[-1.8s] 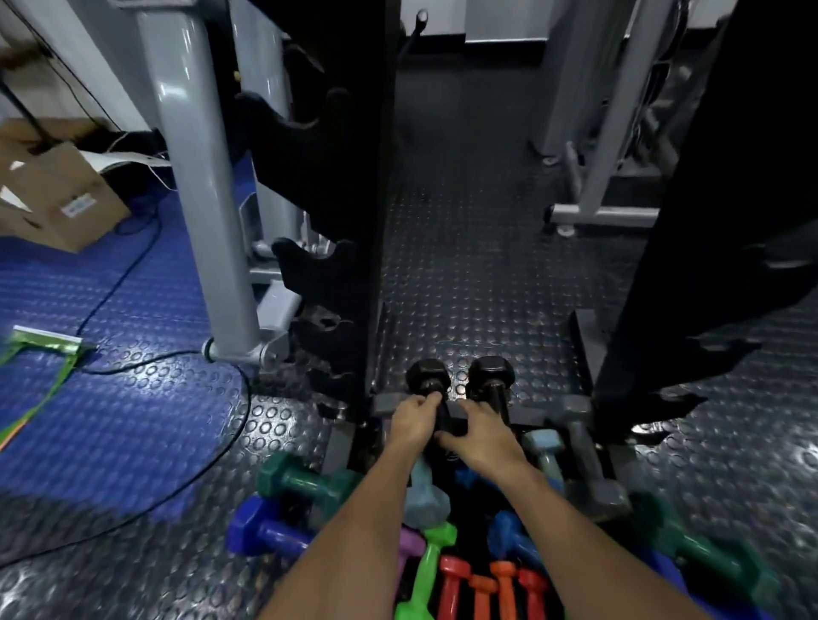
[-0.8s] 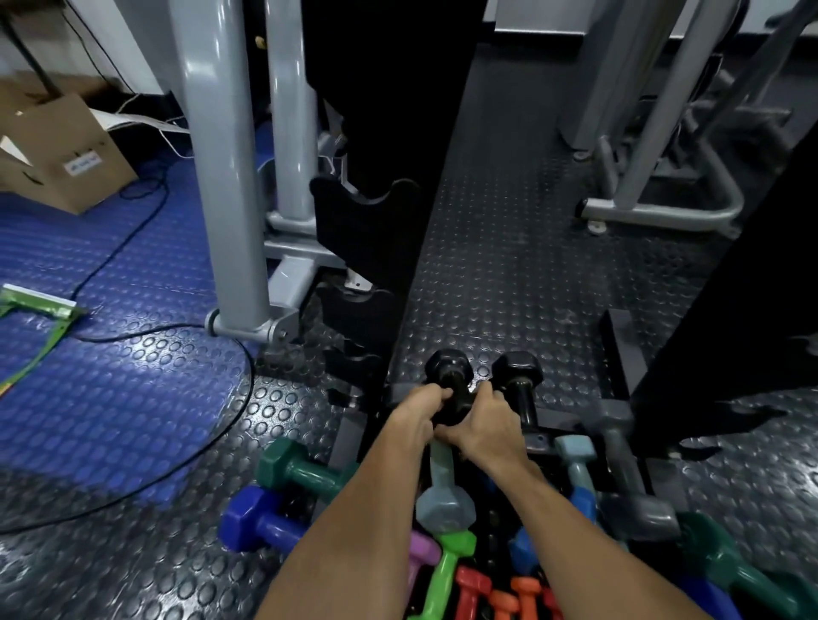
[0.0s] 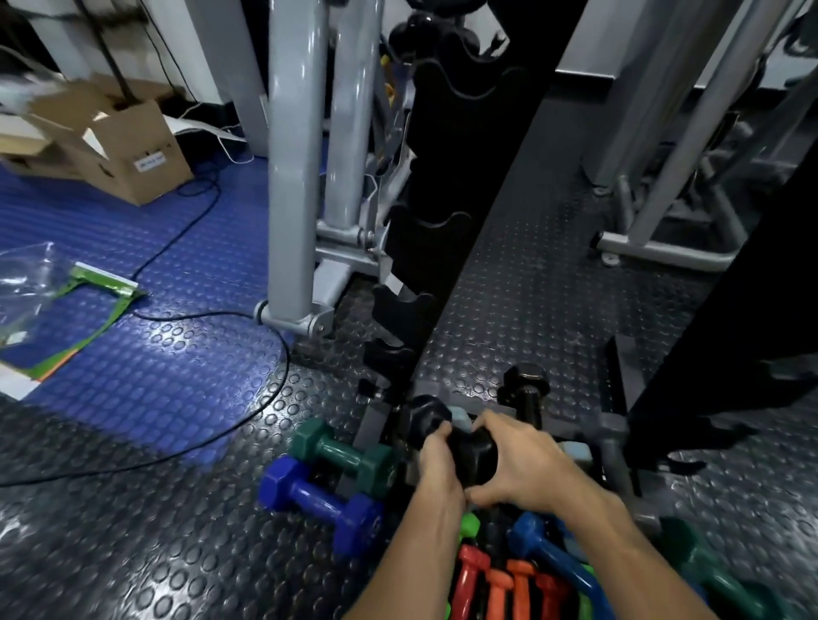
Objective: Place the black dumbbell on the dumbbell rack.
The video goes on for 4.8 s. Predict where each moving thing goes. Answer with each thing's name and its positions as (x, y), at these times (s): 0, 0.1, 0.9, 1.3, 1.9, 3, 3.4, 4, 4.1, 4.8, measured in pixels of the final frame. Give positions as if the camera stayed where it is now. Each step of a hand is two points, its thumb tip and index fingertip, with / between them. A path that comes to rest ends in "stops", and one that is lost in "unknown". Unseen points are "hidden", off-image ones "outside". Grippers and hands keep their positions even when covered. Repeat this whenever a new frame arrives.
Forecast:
black dumbbell: (447, 438) (435, 448) (345, 378) (358, 371) (360, 361) (371, 382) (375, 390) stops
left hand: (456, 424)/(479, 431) (439, 429)/(459, 438) (347, 363)/(346, 375) (349, 347)/(356, 359) (352, 331)/(357, 345) (384, 375)/(385, 366) (527, 429)/(524, 428) (508, 427)/(515, 428) (516, 424)/(522, 431) (536, 405)/(542, 427)
right hand: (467, 496)/(472, 438) (460, 509)/(456, 443) (347, 432)/(376, 400) (349, 416)/(376, 400) (348, 399)/(379, 386) (472, 414)/(478, 404) (544, 431)/(553, 418) (512, 459)/(526, 432) (514, 442)/(531, 429) (542, 401)/(548, 414)

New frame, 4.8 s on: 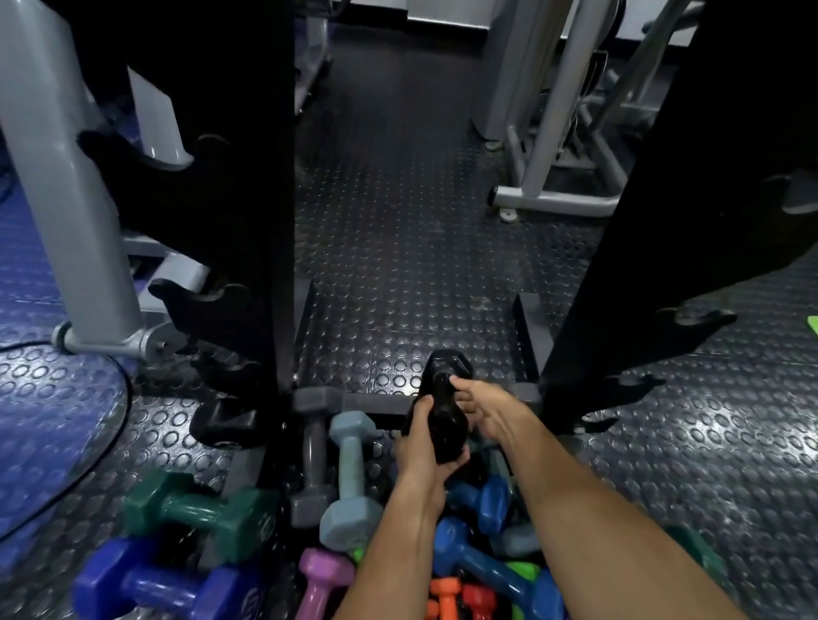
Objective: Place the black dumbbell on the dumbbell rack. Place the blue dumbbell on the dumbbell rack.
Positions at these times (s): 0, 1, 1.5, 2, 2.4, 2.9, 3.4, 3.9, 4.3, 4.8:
black dumbbell: (444, 404) (591, 510) (695, 488) (670, 425) (637, 407) (625, 417) (613, 427) (611, 430) (619, 439) (619, 439)
large royal blue dumbbell: (641, 605) (641, 605) (641, 605) (641, 605) (641, 605) (641, 605) (641, 605) (641, 605) (641, 605) (625, 590)
left hand: (437, 396)/(451, 416) (642, 563)/(570, 540) (733, 547)/(695, 533) (684, 466)/(668, 463) (648, 431)/(627, 424) (628, 433)/(612, 432) (595, 433)/(591, 433) (603, 436)/(597, 434) (585, 455)/(581, 450) (604, 513)/(607, 517)
right hand: (450, 385)/(457, 399) (574, 485)/(565, 492) (677, 466)/(671, 473) (655, 404)/(654, 411) (630, 370)/(630, 373) (630, 386)/(606, 376) (621, 408)/(615, 400) (614, 407)/(603, 396) (685, 449)/(674, 439) outside/(646, 606)

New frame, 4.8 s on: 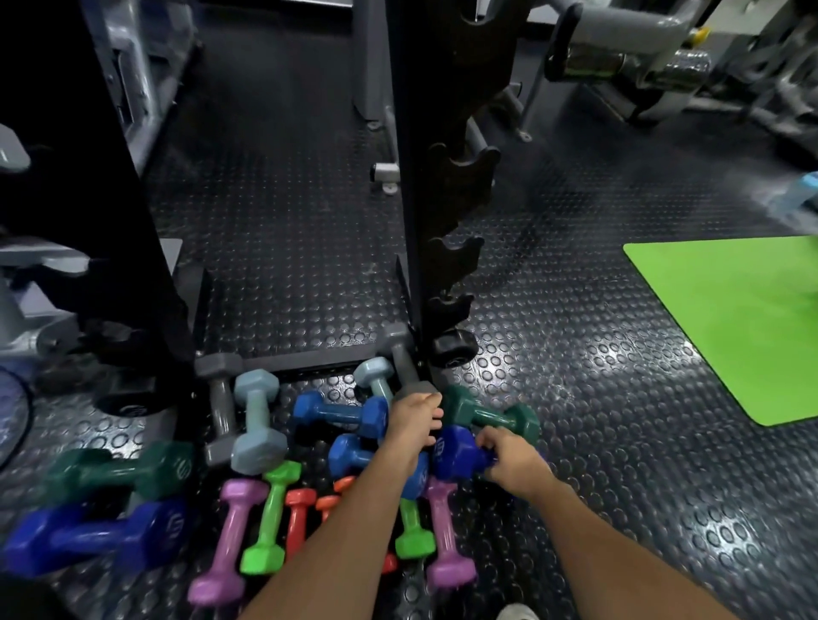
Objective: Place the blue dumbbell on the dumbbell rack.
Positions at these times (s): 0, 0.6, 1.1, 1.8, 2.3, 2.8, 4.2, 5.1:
large royal blue dumbbell: (481, 456) (485, 464) (507, 442) (505, 324) (490, 269) (467, 281) (434, 309) (434, 309)
left hand: (437, 395)/(441, 398) (438, 400)/(441, 402) (434, 386)/(438, 394) (504, 354)/(501, 361) (489, 297)/(491, 304) (466, 293)/(470, 298) (275, 373)/(282, 396) (83, 512)/(95, 520)
right hand: (489, 479)/(480, 455) (487, 491)/(483, 468) (494, 438)/(495, 430) (498, 304)/(502, 311) (483, 253)/(492, 259) (467, 258)/(465, 256) (353, 393)/(354, 408) (115, 568)/(123, 514)

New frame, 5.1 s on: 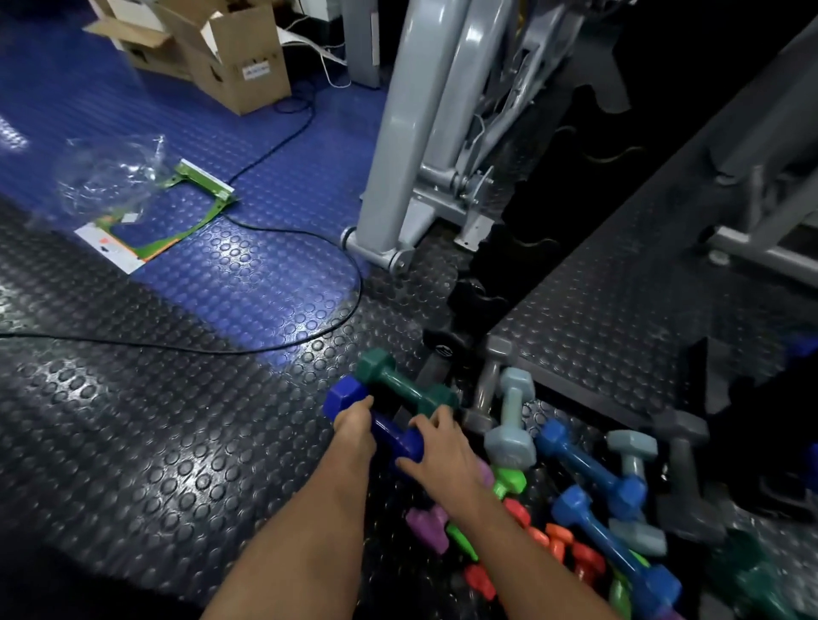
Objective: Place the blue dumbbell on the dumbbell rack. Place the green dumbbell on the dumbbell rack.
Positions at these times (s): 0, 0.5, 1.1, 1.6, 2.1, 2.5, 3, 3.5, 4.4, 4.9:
large royal blue dumbbell: (377, 423) (373, 406) (418, 290) (469, 253) (480, 278) (483, 287) (476, 300) stops
dark green dumbbell: (405, 386) (405, 386) (405, 386) (405, 386) (405, 386) (405, 386) (405, 386) (393, 400) (385, 339) (468, 198)
left hand: (378, 399)/(376, 409) (363, 373)/(369, 389) (415, 266)/(413, 271) (470, 231)/(473, 235) (492, 221)/(499, 234) (494, 220)/(504, 239) (420, 274)/(432, 278) (390, 382)/(388, 389) (381, 326)/(380, 327) (464, 162)/(468, 177)
right hand: (395, 462)/(411, 425) (381, 461)/(397, 399) (409, 347)/(458, 309) (443, 287)/(481, 295) (467, 288)/(494, 306) (472, 297)/(500, 313) (477, 330)/(499, 322) (420, 434)/(432, 381) (403, 389)/(432, 327) (452, 262)/(500, 240)

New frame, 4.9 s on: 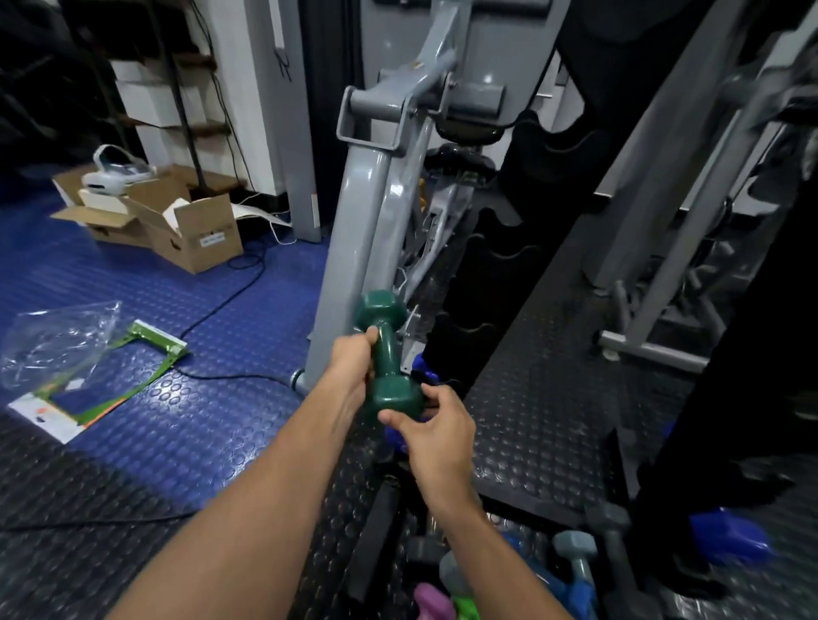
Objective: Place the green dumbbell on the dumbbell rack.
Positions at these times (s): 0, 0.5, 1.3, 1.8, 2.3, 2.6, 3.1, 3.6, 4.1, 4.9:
dark green dumbbell: (387, 357) (423, 342) (435, 377) (433, 385) stops
left hand: (381, 331)/(386, 341) (415, 310)/(424, 317) (428, 307)/(441, 324) (403, 435)/(404, 431) (567, 612)/(572, 619) outside outside outside outside outside
right hand: (377, 413)/(414, 388) (411, 369)/(444, 373) (440, 396)/(462, 384) (502, 464)/(505, 459) outside outside/(683, 611) outside outside outside outside

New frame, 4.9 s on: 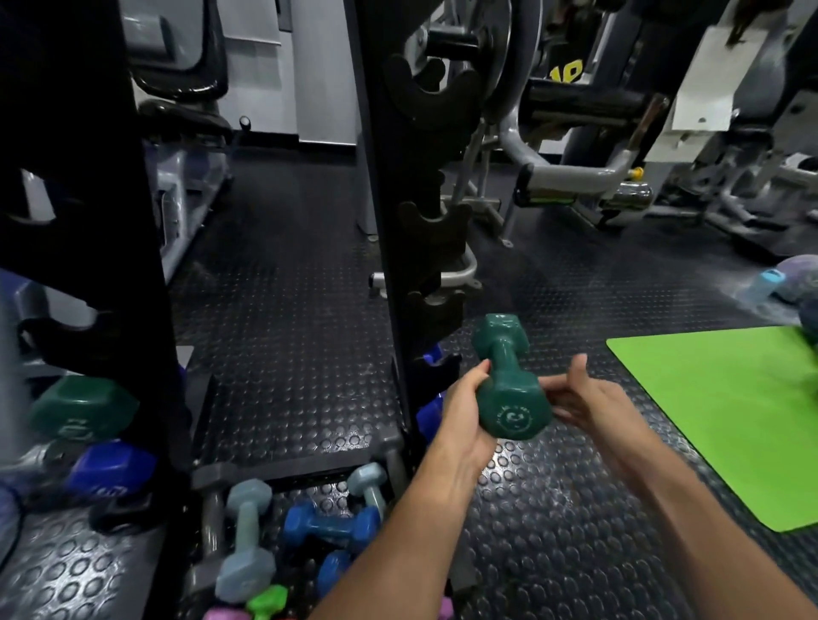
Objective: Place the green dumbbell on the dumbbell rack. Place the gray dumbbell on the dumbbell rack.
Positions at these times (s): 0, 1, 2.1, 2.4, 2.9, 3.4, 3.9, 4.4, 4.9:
dark green dumbbell: (507, 376) (480, 375) (459, 330) (459, 330) (452, 336) (443, 358) (444, 367) stops
left hand: (491, 368)/(507, 373) (454, 397)/(463, 400) (444, 350)/(468, 341) (445, 350)/(467, 339) (442, 358)/(470, 337) (420, 358)/(455, 374) (385, 446)/(389, 454) (318, 534)/(321, 541) (321, 525)/(324, 529)
right hand: (560, 359)/(530, 386) (495, 347)/(505, 330) (488, 288)/(464, 317) (485, 284)/(460, 311) (473, 296)/(462, 310) (449, 315)/(438, 323) (498, 372)/(491, 372) (401, 510)/(426, 508) (375, 511)/(410, 499)

